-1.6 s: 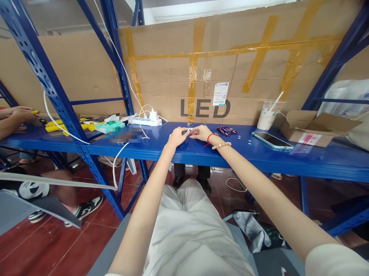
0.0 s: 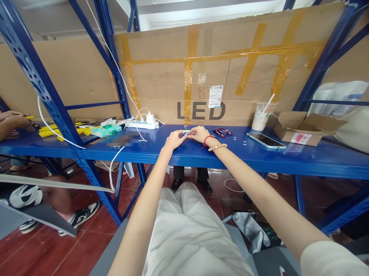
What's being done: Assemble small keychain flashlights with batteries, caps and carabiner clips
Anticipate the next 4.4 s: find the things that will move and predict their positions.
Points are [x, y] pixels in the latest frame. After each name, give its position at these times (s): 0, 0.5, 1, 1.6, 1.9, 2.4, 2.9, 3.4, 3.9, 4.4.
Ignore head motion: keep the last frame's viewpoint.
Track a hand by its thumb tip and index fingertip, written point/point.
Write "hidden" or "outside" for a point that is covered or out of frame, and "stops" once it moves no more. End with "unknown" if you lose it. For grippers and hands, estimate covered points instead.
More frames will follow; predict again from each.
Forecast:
left hand: [188, 135]/[185, 136] [186, 134]/[184, 134] [186, 133]/[185, 134] [184, 134]/[185, 134] [185, 134]/[185, 134] [183, 129]/[181, 133] stops
right hand: [188, 136]/[189, 136] [186, 131]/[187, 131] [185, 130]/[185, 131] [183, 133]/[184, 133] [183, 133]/[184, 133] [189, 134]/[189, 134] [192, 137]/[195, 135] [194, 133]/[192, 132] [190, 136]/[191, 135] [190, 137]/[192, 137]

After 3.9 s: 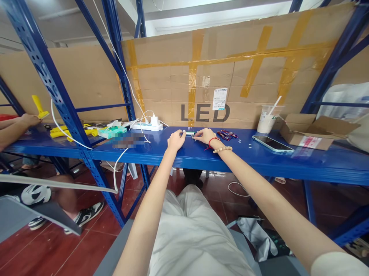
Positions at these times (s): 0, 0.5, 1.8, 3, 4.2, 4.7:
right hand: [194, 138]/[195, 137] [194, 139]/[196, 140] [188, 132]/[187, 132] [196, 138]/[196, 137] stops

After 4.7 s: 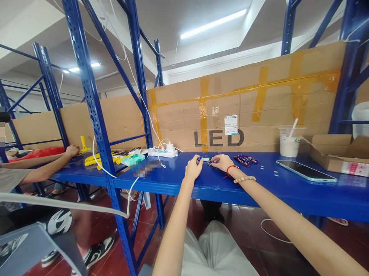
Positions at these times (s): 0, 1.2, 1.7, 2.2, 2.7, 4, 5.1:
left hand: [203, 158]/[202, 158] [198, 162]/[197, 159] [199, 164]/[198, 161] [200, 169]/[201, 162] [199, 168]/[200, 162] [201, 169]/[201, 162] [201, 165]/[201, 167]

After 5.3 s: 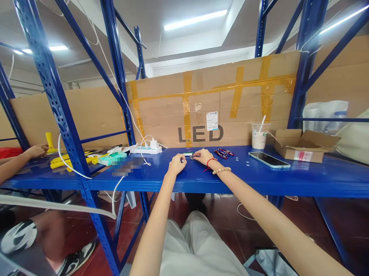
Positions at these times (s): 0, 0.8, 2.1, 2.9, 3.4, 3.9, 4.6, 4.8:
left hand: [184, 161]/[184, 162] [185, 161]/[184, 163] [186, 161]/[185, 164] [182, 151]/[180, 152] [184, 149]/[183, 153] unknown

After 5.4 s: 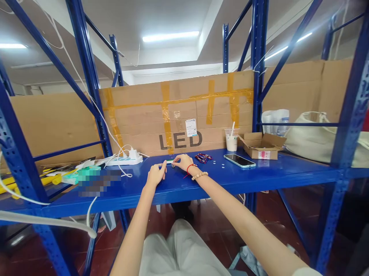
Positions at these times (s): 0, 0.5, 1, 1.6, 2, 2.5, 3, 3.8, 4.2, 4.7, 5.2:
left hand: [167, 160]/[166, 173] [167, 161]/[166, 174] [167, 161]/[166, 174] [168, 163]/[167, 175] [170, 164]/[168, 176] [171, 166]/[168, 177] [171, 165]/[167, 175] [169, 163]/[166, 173] [166, 163]/[166, 168] stops
right hand: [172, 163]/[174, 163] [171, 163]/[173, 163] [171, 164]/[173, 163] [171, 165]/[173, 164] [172, 165]/[173, 164] [170, 161]/[170, 161] [166, 163]/[166, 163] [166, 163]/[166, 163] [168, 160]/[168, 161] [168, 161]/[169, 167] [166, 161]/[169, 169]

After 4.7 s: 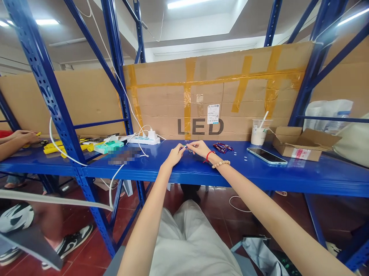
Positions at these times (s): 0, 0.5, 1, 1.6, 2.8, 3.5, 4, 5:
small blue keychain flashlight: [183, 148] [181, 148] [181, 147] [182, 151] [183, 152] [185, 151] [185, 152] [190, 139]
left hand: [185, 148]/[185, 151] [184, 148]/[184, 149] [184, 147]/[186, 145] [187, 151]/[185, 152] [187, 151]/[185, 152] [188, 152]/[188, 153] [189, 151]/[191, 150] [194, 138]/[196, 143]
right hand: [186, 145]/[187, 150] [185, 144]/[186, 152] [184, 145]/[184, 144] [186, 151]/[189, 151] [187, 150]/[189, 152] [189, 150]/[192, 153] [189, 150]/[190, 151] [192, 133]/[200, 140]

